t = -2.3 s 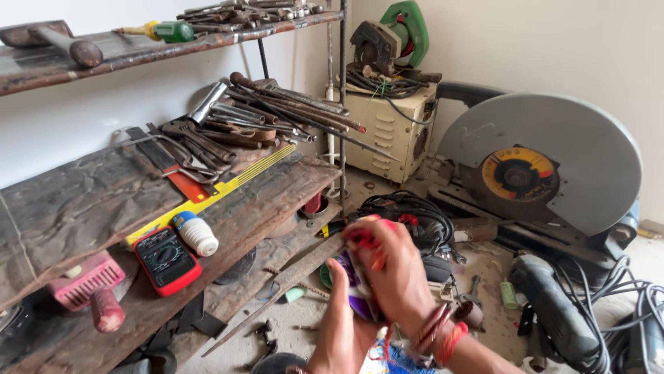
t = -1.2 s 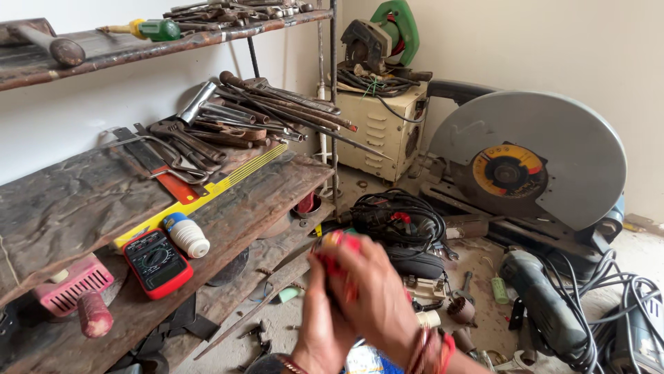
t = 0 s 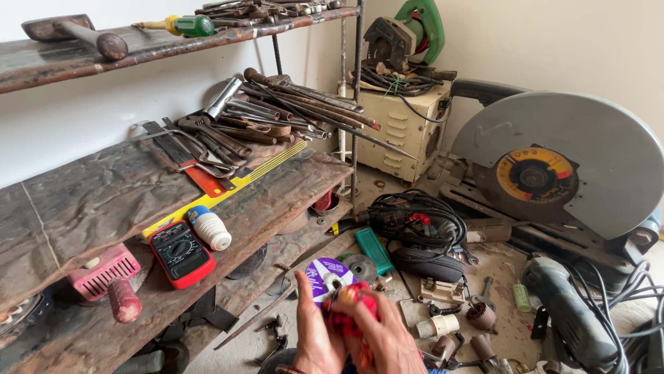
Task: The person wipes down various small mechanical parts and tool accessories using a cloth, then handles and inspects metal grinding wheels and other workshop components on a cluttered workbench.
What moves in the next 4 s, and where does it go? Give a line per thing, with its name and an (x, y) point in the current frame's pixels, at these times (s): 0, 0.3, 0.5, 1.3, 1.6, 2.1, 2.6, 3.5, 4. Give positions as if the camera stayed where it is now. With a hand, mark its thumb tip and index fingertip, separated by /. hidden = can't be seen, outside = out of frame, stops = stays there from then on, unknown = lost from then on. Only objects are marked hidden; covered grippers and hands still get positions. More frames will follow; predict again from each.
red patterned cloth: (351, 317) (373, 307) (399, 325) stops
purple disc with white star: (331, 283) (327, 293) (317, 292) (254, 212) (252, 210) (245, 208) (237, 210) stops
gray grinding disc: (359, 269) (359, 269) (359, 269) (359, 269) (359, 269) (359, 269) (359, 269) (349, 258) (350, 251)
left hand: (296, 272)/(356, 278) (284, 282)/(323, 273) (270, 283)/(300, 272) (263, 227)/(254, 222) (261, 213)/(256, 215) (266, 206)/(246, 204) (340, 265)/(338, 259) (346, 260)/(327, 252) (348, 253)/(350, 264)
right hand: (358, 338)/(338, 301) (373, 325)/(365, 296) (363, 321)/(361, 284) (270, 209)/(273, 208) (268, 206)/(274, 210) (262, 222)/(264, 214) (366, 256)/(370, 238) (360, 261)/(364, 251) (364, 261)/(362, 252)

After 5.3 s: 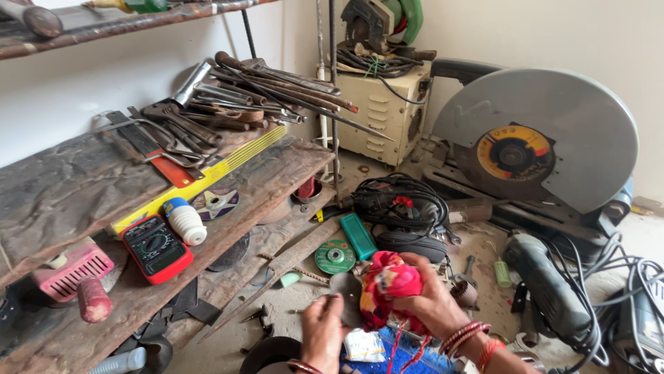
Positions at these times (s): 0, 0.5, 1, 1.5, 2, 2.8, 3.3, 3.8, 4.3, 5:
red patterned cloth: (390, 289) (375, 269) (404, 271) (353, 272) (343, 254) (360, 244) (379, 265) (392, 235) (373, 266) (393, 280)
gray grinding disc: (348, 296) (362, 298) (366, 290) (331, 286) (332, 288) (320, 286) (293, 279) (329, 302) (330, 283) (309, 273)
left hand: (339, 295)/(348, 298) (362, 297)/(360, 293) (347, 292)/(355, 285) (302, 259)/(346, 248) (306, 266)/(344, 258) (289, 259)/(338, 263) (265, 257)/(316, 251) (305, 269)/(353, 273) (306, 260)/(345, 253) (295, 240)/(337, 252)
right hand: (395, 302)/(399, 255) (369, 267)/(380, 251) (398, 247)/(412, 247) (360, 233)/(344, 236) (342, 270)/(342, 241) (355, 252)/(359, 228) (374, 276)/(377, 272) (412, 212)/(393, 221) (383, 228)/(353, 244) (369, 259)/(376, 285)

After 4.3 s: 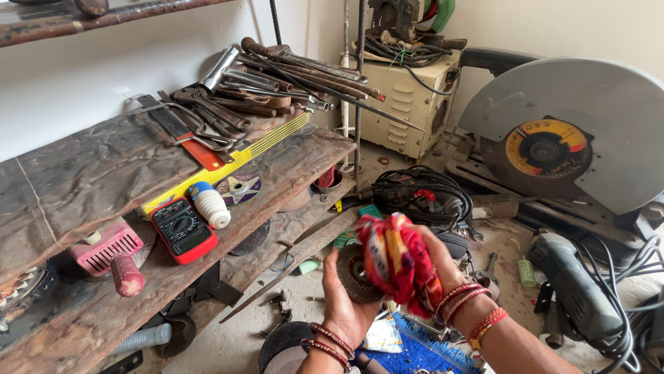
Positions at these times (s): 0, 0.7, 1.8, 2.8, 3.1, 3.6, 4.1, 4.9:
red patterned cloth: (396, 260) (417, 274) (410, 253) (396, 221) (353, 254) (401, 338) (398, 315) (393, 281)
gray grinding disc: (359, 273) (343, 261) (350, 277) (367, 265) (348, 274) (336, 272) (299, 221) (250, 189)
left hand: (329, 250)/(368, 246) (318, 230)/(360, 243) (345, 245)/(357, 259) (340, 263)/(346, 253) (342, 261)/(350, 252) (310, 266)/(315, 261) (278, 228)/(282, 219) (252, 189)/(247, 191)
right hand: (408, 222)/(376, 237) (393, 252)/(398, 278) (399, 229)/(398, 233) (388, 214)/(401, 211) (351, 256)/(353, 239) (376, 293)/(389, 270) (316, 228)/(319, 217) (266, 190)/(270, 181)

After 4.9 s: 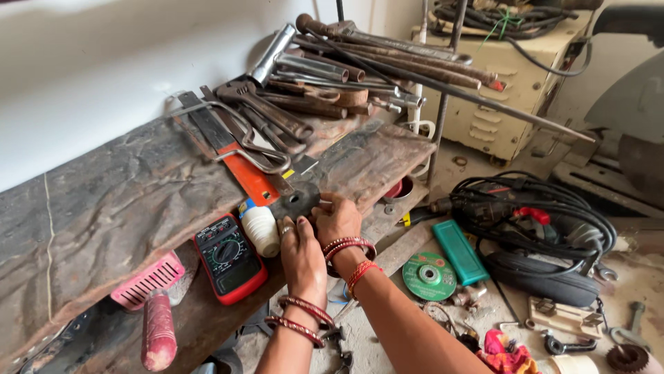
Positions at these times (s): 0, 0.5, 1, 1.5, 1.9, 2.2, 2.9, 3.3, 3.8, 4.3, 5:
red patterned cloth: (505, 355) (505, 355) (505, 355) (505, 355) (505, 355) (505, 355) outside outside outside outside outside
green grinding disc: (428, 275) (428, 275) (430, 267) (423, 264) (441, 268) (439, 295) outside outside outside outside outside
left hand: (299, 215)/(291, 212) (307, 223)/(295, 214) (408, 284)/(402, 269) (421, 269)/(399, 266) (429, 278)/(426, 263) (413, 279)/(420, 291) outside/(462, 366) outside/(501, 360) outside/(464, 355) (428, 367)/(495, 343) outside/(504, 366)
right hand: (316, 210)/(320, 197) (319, 214)/(321, 200) (450, 265)/(446, 249) (426, 285)/(434, 240) (445, 264)/(450, 241) (470, 283)/(469, 257) outside/(546, 347) outside/(506, 367) (574, 343)/(518, 332) outside outside/(495, 344)

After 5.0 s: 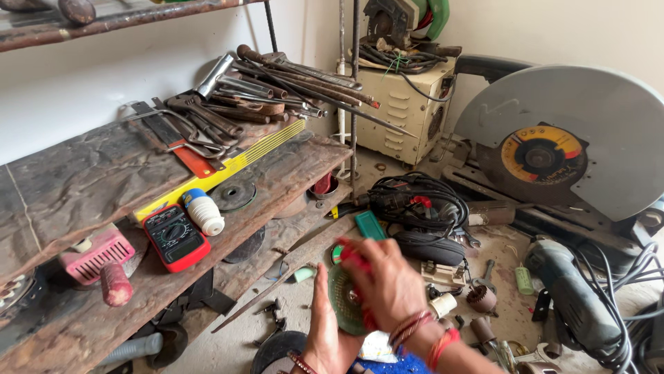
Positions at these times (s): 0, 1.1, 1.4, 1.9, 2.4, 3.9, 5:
red patterned cloth: (356, 265) (341, 253) (363, 245) (361, 256) (392, 322) (381, 254) (381, 254)
green grinding disc: (350, 298) (344, 278) (343, 273) (344, 278) (331, 292) (249, 190) (236, 188)
left hand: (316, 266)/(360, 258) (317, 236)/(352, 233) (314, 248)/(350, 243) (318, 253)/(353, 248) (333, 263)/(332, 272) (261, 201)/(233, 195) (324, 238)/(320, 221)
right hand: (351, 264)/(352, 244) (339, 269)/(342, 242) (359, 240)/(367, 225) (362, 251)/(367, 233) (369, 264)/(367, 282) (263, 195)/(269, 185) (336, 222)/(338, 216)

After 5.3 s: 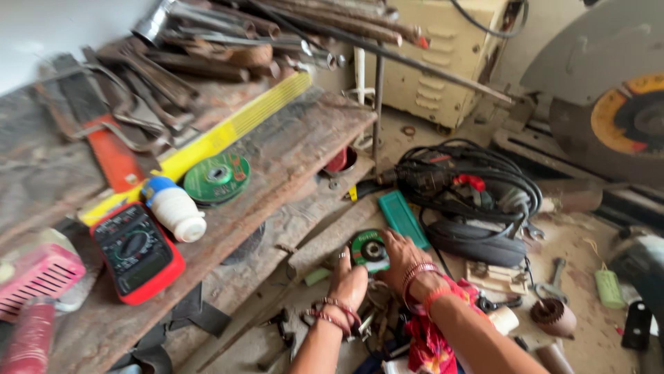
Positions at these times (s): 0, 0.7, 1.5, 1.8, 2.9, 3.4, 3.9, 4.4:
red patterned cloth: (438, 338) (438, 338) (453, 373) outside hidden hidden hidden hidden
green, white and black disc: (371, 250) (376, 246) (379, 281) (376, 310) outside outside outside outside
left hand: (360, 268)/(348, 247) (361, 246)/(340, 236) (370, 278)/(372, 279) (363, 310)/(367, 305) outside/(444, 303) (335, 346)/(429, 311) (342, 356)/(428, 335) (308, 345)/(406, 316)
right hand: (377, 276)/(381, 232) (377, 274)/(390, 216) (416, 334)/(446, 281) (461, 343)/(452, 307) (524, 310)/(441, 306) (444, 335)/(434, 282) outside outside/(458, 325)

